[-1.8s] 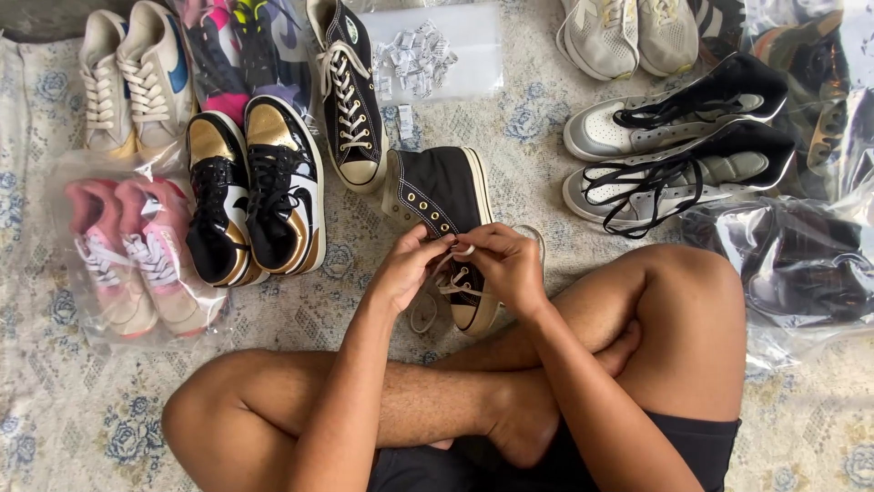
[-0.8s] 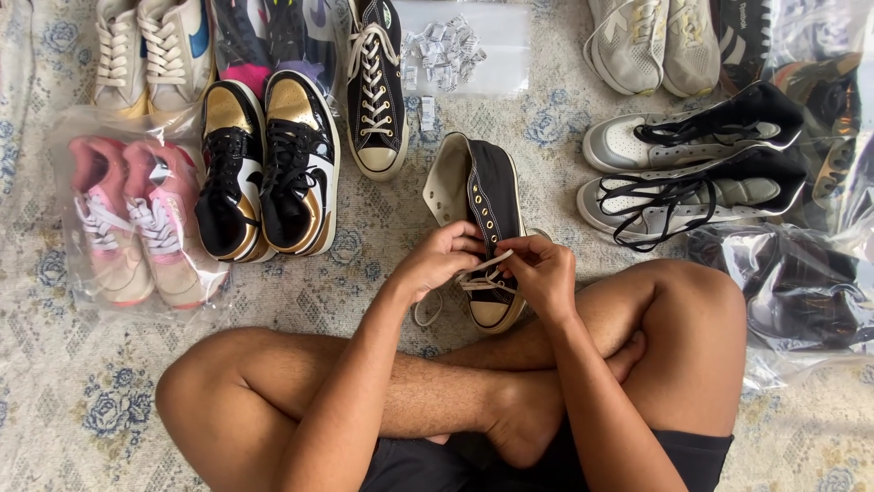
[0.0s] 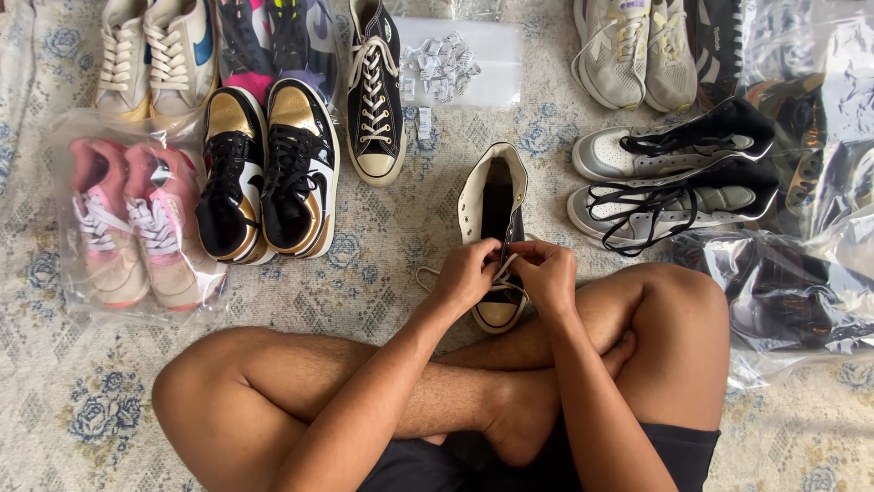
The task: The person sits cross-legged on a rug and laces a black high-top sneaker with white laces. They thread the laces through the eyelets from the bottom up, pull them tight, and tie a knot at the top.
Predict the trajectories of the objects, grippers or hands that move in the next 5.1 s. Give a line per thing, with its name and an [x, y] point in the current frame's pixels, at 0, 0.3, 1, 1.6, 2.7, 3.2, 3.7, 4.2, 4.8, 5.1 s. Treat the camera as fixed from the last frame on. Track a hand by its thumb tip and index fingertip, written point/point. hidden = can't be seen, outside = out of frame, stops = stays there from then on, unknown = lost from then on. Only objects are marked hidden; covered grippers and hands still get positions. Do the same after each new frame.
black high-top sneaker: [494, 230] [494, 230] [500, 232] [473, 226] [470, 215] stops
white shoelace: [500, 273] [500, 271] [497, 279] [482, 271] [472, 254] [472, 257] [474, 256] [469, 257] [480, 256] [479, 261]
left hand: [495, 265]/[501, 245] [492, 263]/[499, 255] [485, 266]/[491, 247] [467, 256]/[476, 249] [440, 274]/[433, 247] [444, 282]/[441, 280] [452, 270]/[451, 287] [429, 266]/[427, 282] [474, 240]/[480, 215] [474, 246]/[481, 235]
right hand: [517, 260]/[514, 249] [501, 249]/[513, 250] [509, 252]/[532, 226] [498, 229]/[494, 256] [499, 282]/[508, 235] [503, 288]/[506, 243] [501, 282]/[506, 230] [519, 272]/[517, 252] [484, 242]/[495, 242] [488, 247]/[493, 243]

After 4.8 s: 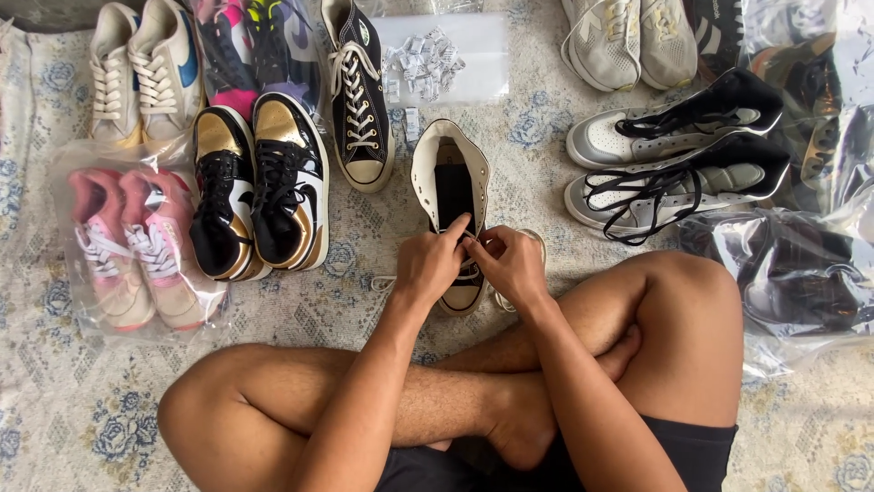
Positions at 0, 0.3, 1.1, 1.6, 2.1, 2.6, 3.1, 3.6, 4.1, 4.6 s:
white shoelace: [467, 260] [469, 264] [456, 261] [456, 256] [469, 252] [482, 253] [483, 252] [473, 253] [464, 255] [453, 257]
left hand: [460, 243]/[465, 217] [463, 249]/[470, 237] [441, 251]/[439, 254] [432, 253]/[432, 255] [425, 246]/[423, 249] [426, 245]/[423, 247] [418, 242]/[415, 244] [373, 208]/[378, 213] [331, 217]/[340, 223] [318, 206]/[321, 214]
right hand: [469, 245]/[482, 243] [475, 250]/[480, 245] [470, 261]/[473, 262] [484, 259]/[488, 245] [586, 212]/[565, 192] [656, 190]/[630, 185] [616, 196]/[606, 192] [576, 203]/[565, 203] [592, 203]/[578, 201] [579, 203]/[564, 200]

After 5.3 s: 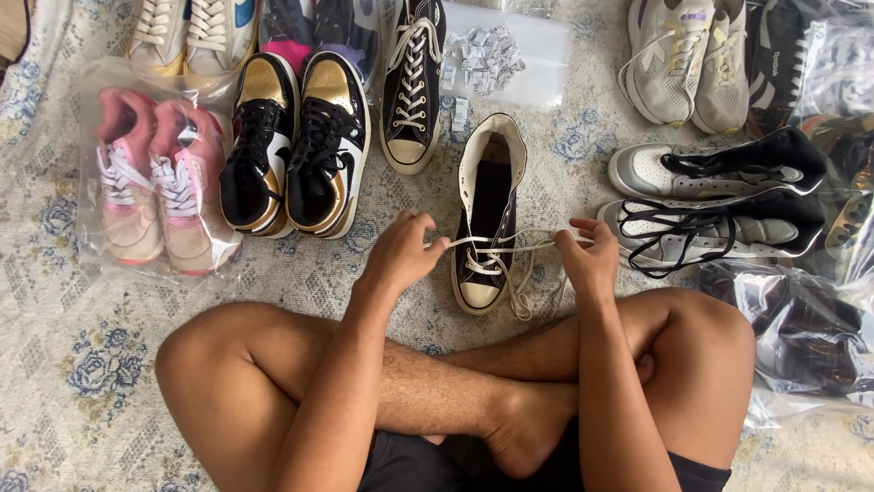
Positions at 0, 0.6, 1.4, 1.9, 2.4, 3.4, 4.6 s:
white shoelace: [492, 250] [509, 246] [497, 249] stops
left hand: [442, 243]/[431, 232] [528, 299]/[534, 283] [470, 245]/[483, 241] [474, 261]/[477, 260] [472, 257]/[468, 257] [477, 247]/[487, 234] [491, 251]/[494, 249]
right hand: [556, 237]/[570, 221] [532, 226]/[510, 260] [520, 256]/[512, 244] [509, 266]/[512, 257] [507, 265]/[513, 263] [512, 262]/[509, 258] [503, 258]/[500, 252]

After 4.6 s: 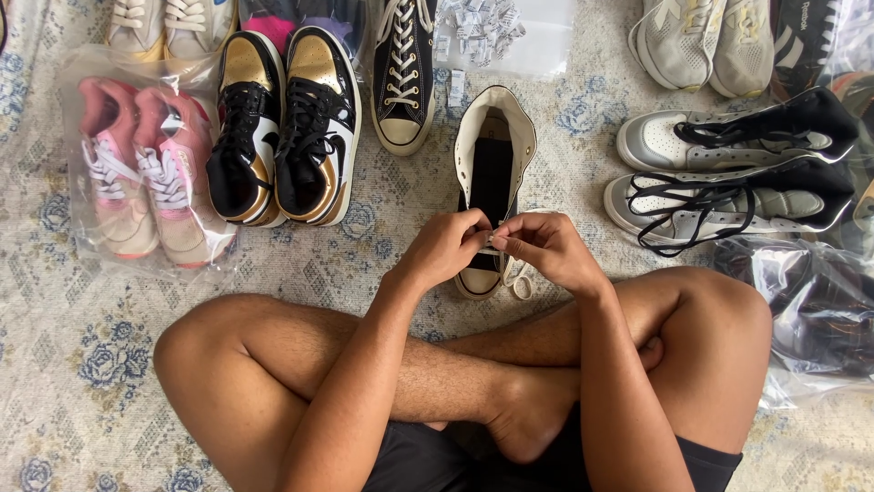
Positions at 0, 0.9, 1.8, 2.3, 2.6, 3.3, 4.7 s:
white shoelace: [493, 243] [500, 239] [504, 234] [506, 231] [503, 233] [498, 230] [499, 227]
left hand: [486, 239]/[490, 236] [498, 229]/[506, 230] [490, 228]/[502, 211] [497, 233]/[500, 221] [502, 227]/[506, 218] [486, 202]/[488, 200] [460, 172]/[465, 198]
right hand: [498, 248]/[494, 242] [494, 256]/[485, 250] [523, 231]/[515, 215] [517, 231]/[518, 224] [512, 237]/[510, 238] [547, 215]/[543, 205] [526, 236]/[541, 260]

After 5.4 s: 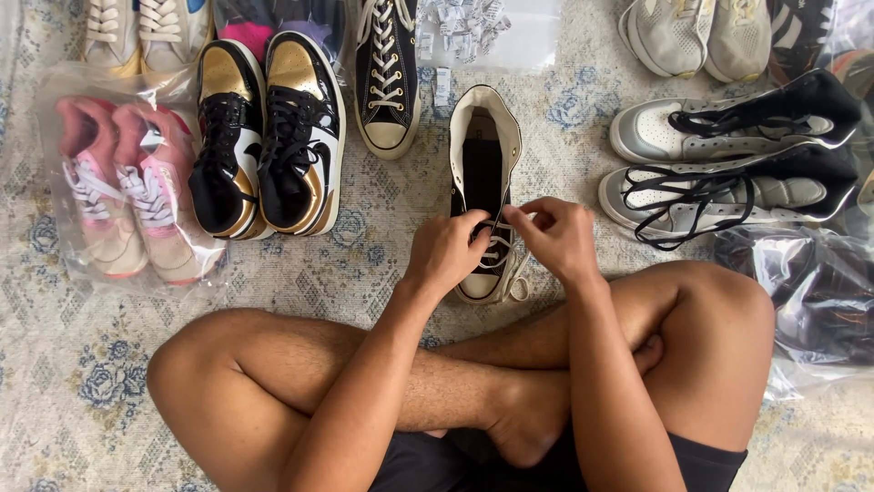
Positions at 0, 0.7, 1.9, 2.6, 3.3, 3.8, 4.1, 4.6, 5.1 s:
white shoelace: [497, 238] [488, 232] [473, 234] [476, 224] [468, 241] [469, 236] [471, 231] [458, 244] [477, 241]
left hand: [488, 230]/[486, 217] [474, 225]/[471, 228] [388, 189]/[390, 188] [388, 197]/[390, 203] [375, 234]/[380, 238] [353, 221]/[358, 226] [376, 225]/[381, 233] [441, 226]/[451, 225] [456, 210]/[468, 202]
right hand: [507, 215]/[518, 219] [500, 217]/[503, 220] [504, 245]/[495, 235] [524, 221]/[517, 215] [499, 212]/[508, 227] [507, 210]/[502, 222] [498, 216]/[497, 209] [434, 267]/[456, 241] [511, 226]/[501, 250]

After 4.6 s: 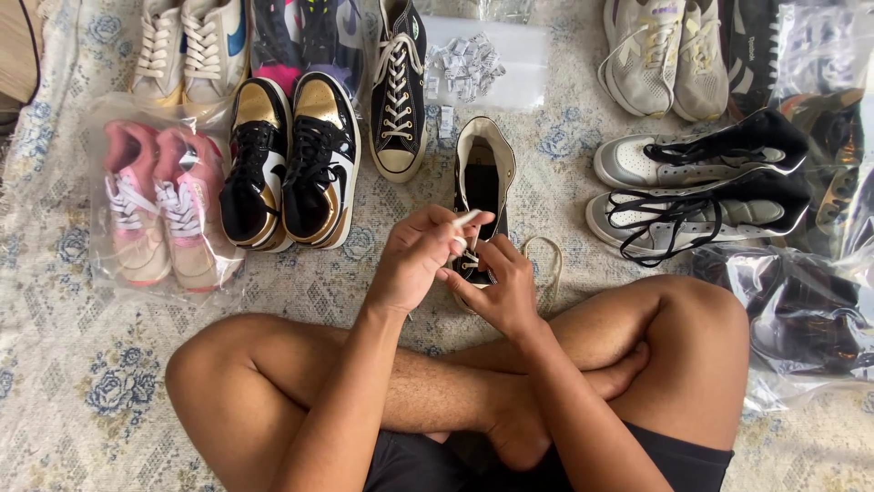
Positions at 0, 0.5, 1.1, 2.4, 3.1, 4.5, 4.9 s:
black high-top sneaker: [482, 205] [478, 218] [481, 213] [484, 216] [496, 221] [486, 218] [488, 219]
white shoelace: [467, 243] [481, 249] [511, 238] [489, 254] [498, 262] [482, 266] [479, 264]
left hand: [453, 227]/[460, 227] [464, 219]/[474, 214] [497, 265]/[498, 245] [473, 268]/[460, 272] [485, 258]/[489, 266] [466, 256]/[465, 267] [453, 243]/[452, 256]
right hand: [442, 272]/[463, 251] [511, 238]/[502, 260] [746, 146]/[705, 187] [496, 298]/[504, 296] [514, 256]/[517, 251] [500, 265]/[489, 252] [502, 271]/[493, 261]

